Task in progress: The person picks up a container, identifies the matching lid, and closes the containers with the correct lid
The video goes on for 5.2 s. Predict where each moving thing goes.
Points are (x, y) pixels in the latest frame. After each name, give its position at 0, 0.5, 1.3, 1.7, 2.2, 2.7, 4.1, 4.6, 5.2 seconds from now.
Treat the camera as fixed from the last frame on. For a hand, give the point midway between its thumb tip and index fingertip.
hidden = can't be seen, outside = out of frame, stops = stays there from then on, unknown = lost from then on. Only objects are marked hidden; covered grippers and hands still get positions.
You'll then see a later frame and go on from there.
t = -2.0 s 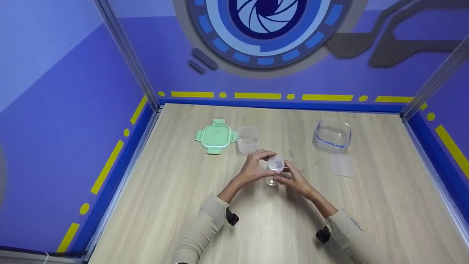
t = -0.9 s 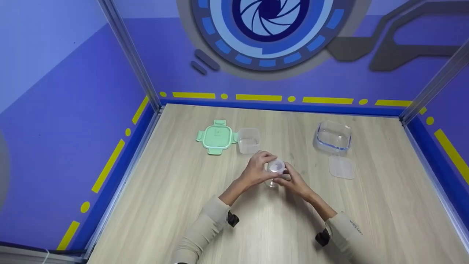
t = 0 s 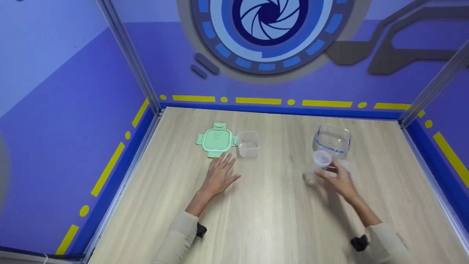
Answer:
tall clear jar with round lid: (318, 165) (372, 158) (382, 158) stops
small square plastic container: (248, 144) (248, 144) (248, 144) (248, 144) (248, 144) (248, 144) (273, 177) (269, 175) (270, 173)
left hand: (240, 169) (230, 172) (229, 173) unknown
right hand: (321, 170) (373, 163) (383, 167) (385, 164) (386, 168) (378, 180) (357, 177) (354, 177) (353, 179)

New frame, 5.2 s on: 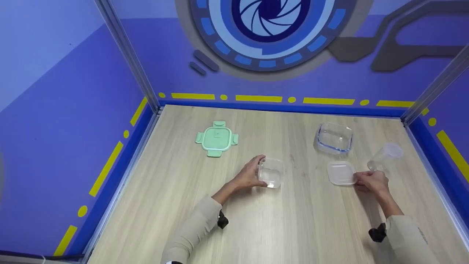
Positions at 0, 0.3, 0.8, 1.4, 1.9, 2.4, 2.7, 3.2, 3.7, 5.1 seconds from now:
translucent square lid: (341, 173) (339, 172) (324, 170) (295, 163) (279, 165) (275, 166) (274, 168) stops
right hand: (355, 179) (352, 176) (337, 172) (303, 164) (293, 169) (283, 176) (280, 180) (280, 184) (280, 175) (286, 175)

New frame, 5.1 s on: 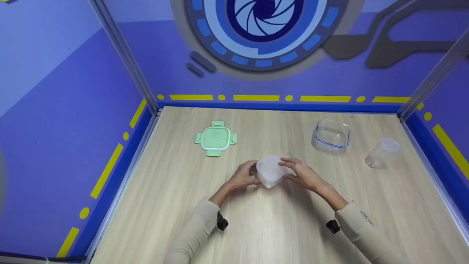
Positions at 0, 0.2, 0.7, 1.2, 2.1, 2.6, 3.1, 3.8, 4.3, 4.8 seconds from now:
right hand: (284, 172) (286, 171) (284, 172) (283, 174) (283, 173) (283, 172) (278, 179) (277, 185) (275, 184) (270, 178)

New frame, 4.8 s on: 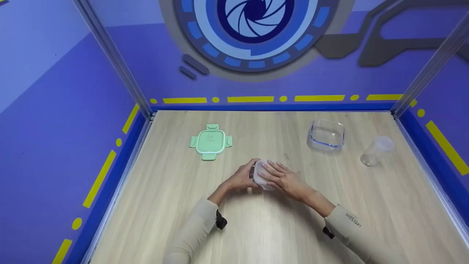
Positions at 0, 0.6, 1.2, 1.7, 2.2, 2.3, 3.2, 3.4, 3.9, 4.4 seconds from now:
small square plastic container: (265, 177) (265, 176) (265, 177) (261, 170) (258, 166) (258, 166) (264, 176) stops
translucent square lid: (265, 173) (265, 173) (267, 174) (262, 164) (259, 161) (258, 161) (265, 172) stops
left hand: (265, 177) (265, 177) (265, 178) (260, 168) (257, 166) (257, 166) (264, 177) stops
right hand: (266, 181) (267, 182) (273, 186) (286, 186) (289, 188) (289, 187) (263, 176) stops

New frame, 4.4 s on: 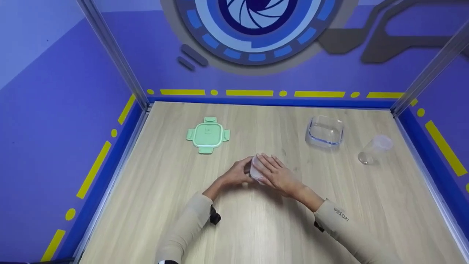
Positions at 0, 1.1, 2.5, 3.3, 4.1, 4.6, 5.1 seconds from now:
small square plastic container: (260, 171) (262, 170) (244, 128) stops
translucent square lid: (261, 168) (263, 165) (244, 124) stops
square glass container: (325, 132) (325, 132) (325, 132) (325, 132) (324, 131) (316, 141) (295, 160)
left hand: (261, 173) (260, 170) (241, 134) (222, 168) (213, 173) (215, 171) (217, 170)
right hand: (260, 173) (278, 180) (310, 179) (332, 157) (337, 143) (332, 153) (315, 171)

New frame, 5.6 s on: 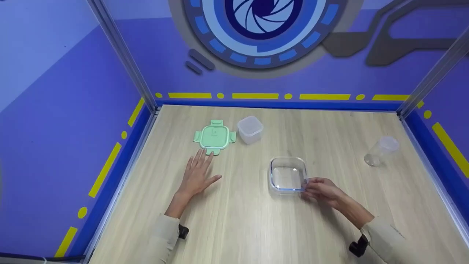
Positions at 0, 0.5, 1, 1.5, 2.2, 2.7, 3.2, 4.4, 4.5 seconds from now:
green lid with locking tabs: (215, 137) (215, 137) (215, 137) (214, 137) (215, 132) (214, 135) hidden (226, 143) (232, 148)
right hand: (306, 187) (304, 188) (304, 188) (304, 189) (305, 189) (307, 177) stops

